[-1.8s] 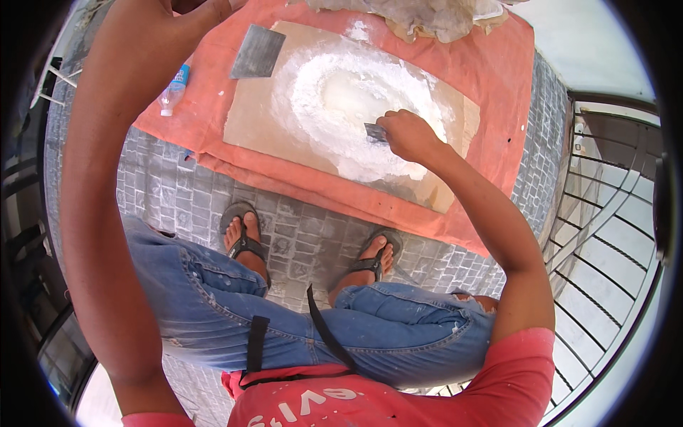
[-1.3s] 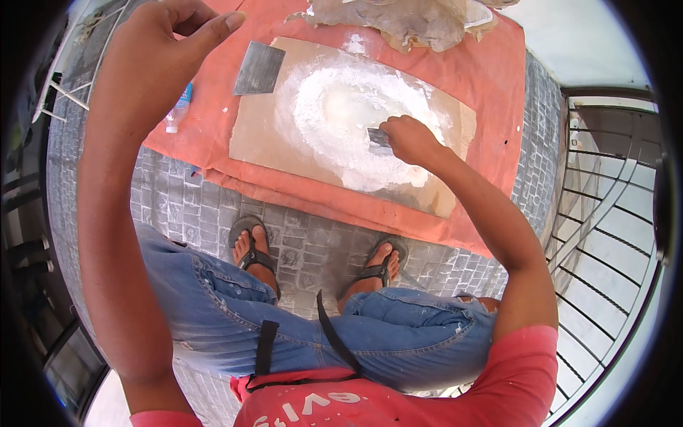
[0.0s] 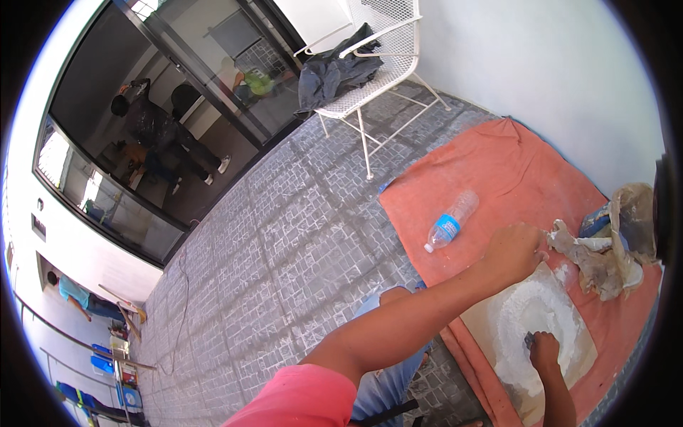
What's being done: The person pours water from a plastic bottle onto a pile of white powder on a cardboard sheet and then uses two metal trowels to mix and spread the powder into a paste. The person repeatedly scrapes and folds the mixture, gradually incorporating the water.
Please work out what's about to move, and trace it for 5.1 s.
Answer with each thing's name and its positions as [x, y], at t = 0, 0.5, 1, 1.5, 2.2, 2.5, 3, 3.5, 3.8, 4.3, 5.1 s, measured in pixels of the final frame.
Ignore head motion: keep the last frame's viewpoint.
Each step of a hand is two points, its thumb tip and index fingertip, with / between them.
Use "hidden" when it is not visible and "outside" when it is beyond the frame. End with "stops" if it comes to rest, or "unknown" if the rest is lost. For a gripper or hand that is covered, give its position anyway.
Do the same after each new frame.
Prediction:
metal scraper blade, speckled: [529, 341] [532, 340] [535, 338] [537, 340] [529, 331] [529, 330] [534, 328] [533, 326] [526, 324] [529, 327] [530, 318]
left hand: [541, 256]/[535, 248] [543, 256]/[534, 246] [543, 247]/[538, 243] [545, 246]/[536, 245] [542, 252]/[522, 245] [540, 250]/[517, 247] stops
right hand: [537, 345]/[538, 344] [540, 344]/[541, 342] [540, 343]/[542, 341] [542, 344]/[544, 342] [534, 338]/[535, 334] [533, 335]/[534, 334] [538, 333]/[538, 331] [535, 325]/[540, 324] [527, 322]/[532, 323] [530, 325]/[536, 324] [534, 314]/[539, 314]

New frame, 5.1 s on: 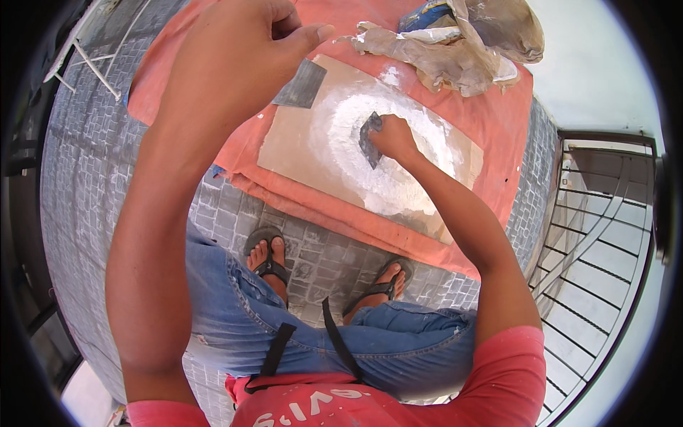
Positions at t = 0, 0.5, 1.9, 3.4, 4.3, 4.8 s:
metal scraper blade, speckled: [370, 140] [378, 143] [401, 104] [437, 158] [408, 171] [402, 196]
metal scraper blade, streaked gray: [302, 84] [302, 84] [302, 84] [290, 76] [347, 176] [361, 168]
left hand: [326, 37]/[279, 49] [321, 37]/[281, 50] [323, 30]/[287, 46] [313, 84]/[285, 76] [341, 168]/[340, 169] [354, 162]/[352, 165]
right hand: [373, 133]/[379, 130] [379, 137]/[384, 131] [413, 108]/[405, 105] [442, 163]/[436, 154] [423, 168]/[419, 159] [417, 189]/[410, 175]

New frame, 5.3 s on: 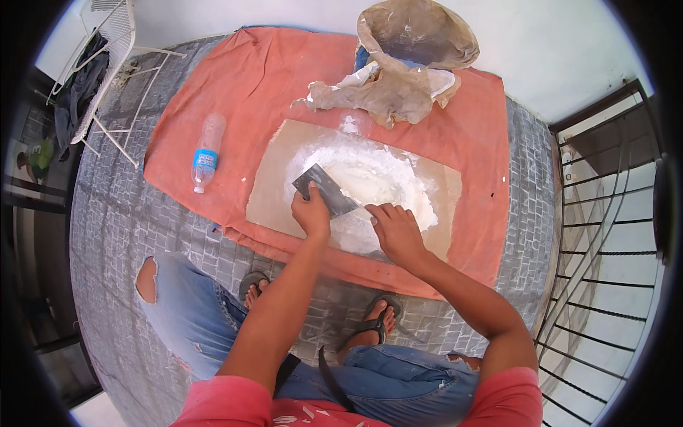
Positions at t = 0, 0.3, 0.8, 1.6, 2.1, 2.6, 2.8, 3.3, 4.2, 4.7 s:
metal scraper blade, speckled: [368, 210] [373, 191] [379, 197] [401, 217] [360, 208] [382, 177] [418, 189] [424, 227] [421, 199] [425, 177]
metal scraper blade, streaked gray: [326, 192] [337, 211] [373, 222] [357, 197] [338, 203] [295, 161] [287, 123] [299, 108] [266, 97] [257, 97]
left hand: [313, 182]/[316, 187] [322, 200]/[325, 205] [358, 219]/[361, 218] [340, 195]/[343, 196] [328, 192]/[329, 193] [280, 142]/[284, 144] [267, 100]/[275, 106] [282, 82]/[289, 88] [243, 77]/[251, 77] [233, 77]/[240, 77]
right hand: [377, 222]/[371, 207] [380, 191]/[378, 180] [377, 195]/[369, 202] [403, 207]/[399, 216] [368, 218]/[366, 210] [389, 174]/[389, 175] [426, 178]/[420, 179] [430, 224]/[427, 223] [424, 194]/[424, 196] [429, 169]/[427, 167]

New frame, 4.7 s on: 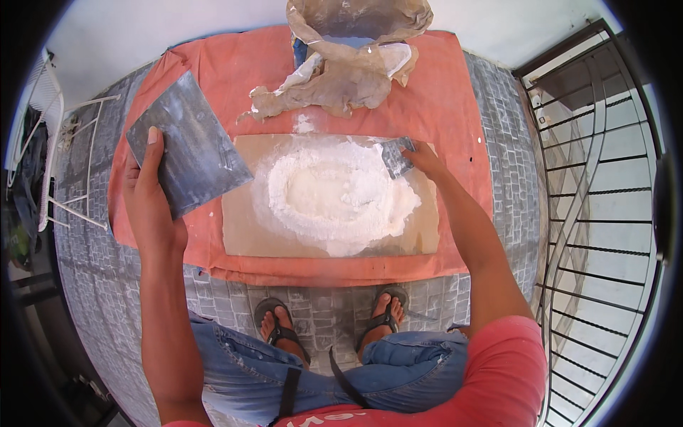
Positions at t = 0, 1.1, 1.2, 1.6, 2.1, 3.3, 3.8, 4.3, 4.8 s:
metal scraper blade, speckled: [397, 157] [380, 162] [401, 172] [397, 190] [407, 217] [369, 236] [344, 244] [335, 255] [320, 240]
metal scraper blade, streaked gray: [189, 146] [193, 135] [185, 137] [191, 139] [185, 144] [195, 150] [203, 154] [207, 158] [205, 160]
left hand: [153, 133]/[163, 127] [155, 125]/[164, 116] [150, 126]/[161, 117] [158, 127]/[167, 119] [149, 132]/[165, 125] [157, 133]/[170, 126] [165, 140]/[180, 132] [169, 142]/[187, 136] [166, 143]/[184, 140]
right hand: [399, 149]/[397, 146] [388, 161]/[389, 154] [402, 168]/[402, 164] [394, 185]/[394, 181] [410, 212]/[408, 209] [376, 239]/[375, 237] [347, 246]/[345, 246] [336, 262]/[334, 263] [323, 249]/[321, 251]

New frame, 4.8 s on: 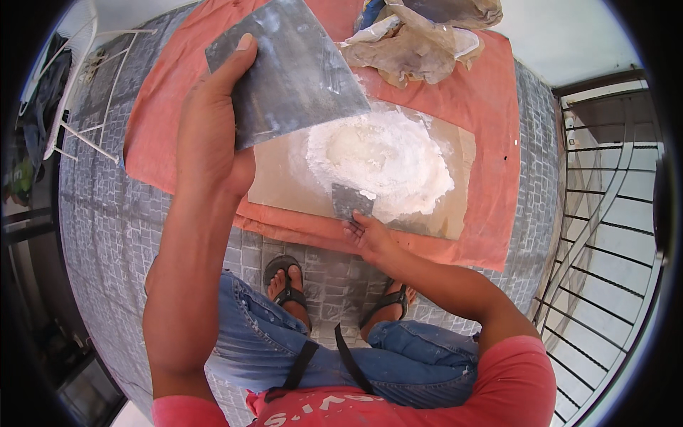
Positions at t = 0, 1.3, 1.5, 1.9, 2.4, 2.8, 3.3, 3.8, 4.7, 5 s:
metal scraper blade, speckled: [351, 203] [304, 172] [310, 164] [291, 161] [292, 171] [312, 179] [352, 169] [341, 189] [316, 198] [399, 184]
metal scraper blade, streaked gray: [286, 74] [267, 66] [265, 66] [245, 68] [251, 69] [257, 63] [301, 133] [340, 147] [340, 129] [347, 132]
left hand: [247, 42]/[264, 48] [223, 37]/[242, 37] [224, 36]/[239, 34] [200, 44]/[216, 39] [213, 44]/[232, 41] [220, 36]/[237, 35] [295, 113]/[296, 117] [338, 135]/[333, 137] [340, 116]/[336, 116] [347, 116]/[339, 114]
right hand: [353, 212]/[350, 214] [302, 180]/[299, 180] [305, 174]/[300, 175] [286, 166]/[280, 166] [286, 179]/[282, 179] [310, 184]/[309, 186] [351, 177]/[348, 179] [351, 186]/[342, 187] [327, 191]/[326, 195] [405, 187]/[400, 183]

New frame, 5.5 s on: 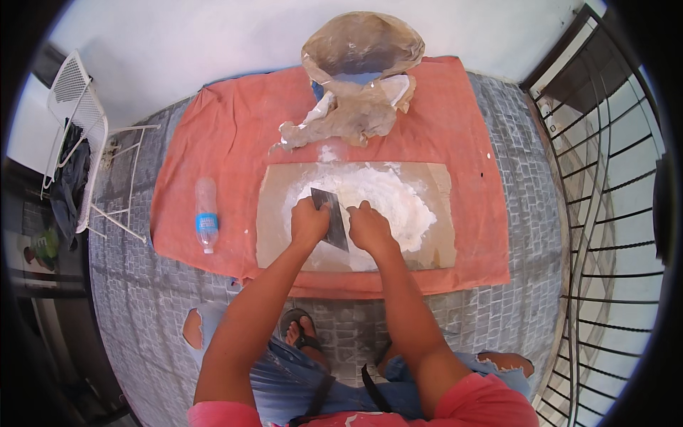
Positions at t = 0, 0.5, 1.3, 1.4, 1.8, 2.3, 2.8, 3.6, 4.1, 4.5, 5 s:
metal scraper blade, speckled: [351, 217] [394, 174] [363, 167] [355, 172] [360, 158] [329, 178] [305, 177] [301, 179] [299, 221] [332, 189] [332, 197]
metal scraper blade, streaked gray: [330, 219] [242, 175] [241, 168] [242, 168] [234, 171] [221, 172] [193, 192] [182, 209] [160, 230] [196, 198] [213, 193]
left hand: [325, 201]/[317, 205] [230, 156]/[236, 162] [231, 152]/[235, 154] [232, 150]/[235, 153] [226, 155]/[229, 158] [214, 156]/[217, 159] [187, 179]/[186, 177] [172, 200]/[168, 195] [148, 221]/[145, 214] [190, 184]/[189, 175] [206, 175]/[210, 176]
right hand: [357, 223]/[354, 219] [399, 171]/[396, 164] [369, 170]/[368, 161] [366, 174]/[366, 167] [361, 154]/[360, 143] [340, 173]/[330, 168] [301, 173]/[294, 169] [300, 174]/[291, 170] [301, 212]/[296, 217] [342, 183]/[334, 185] [346, 191]/[334, 196]

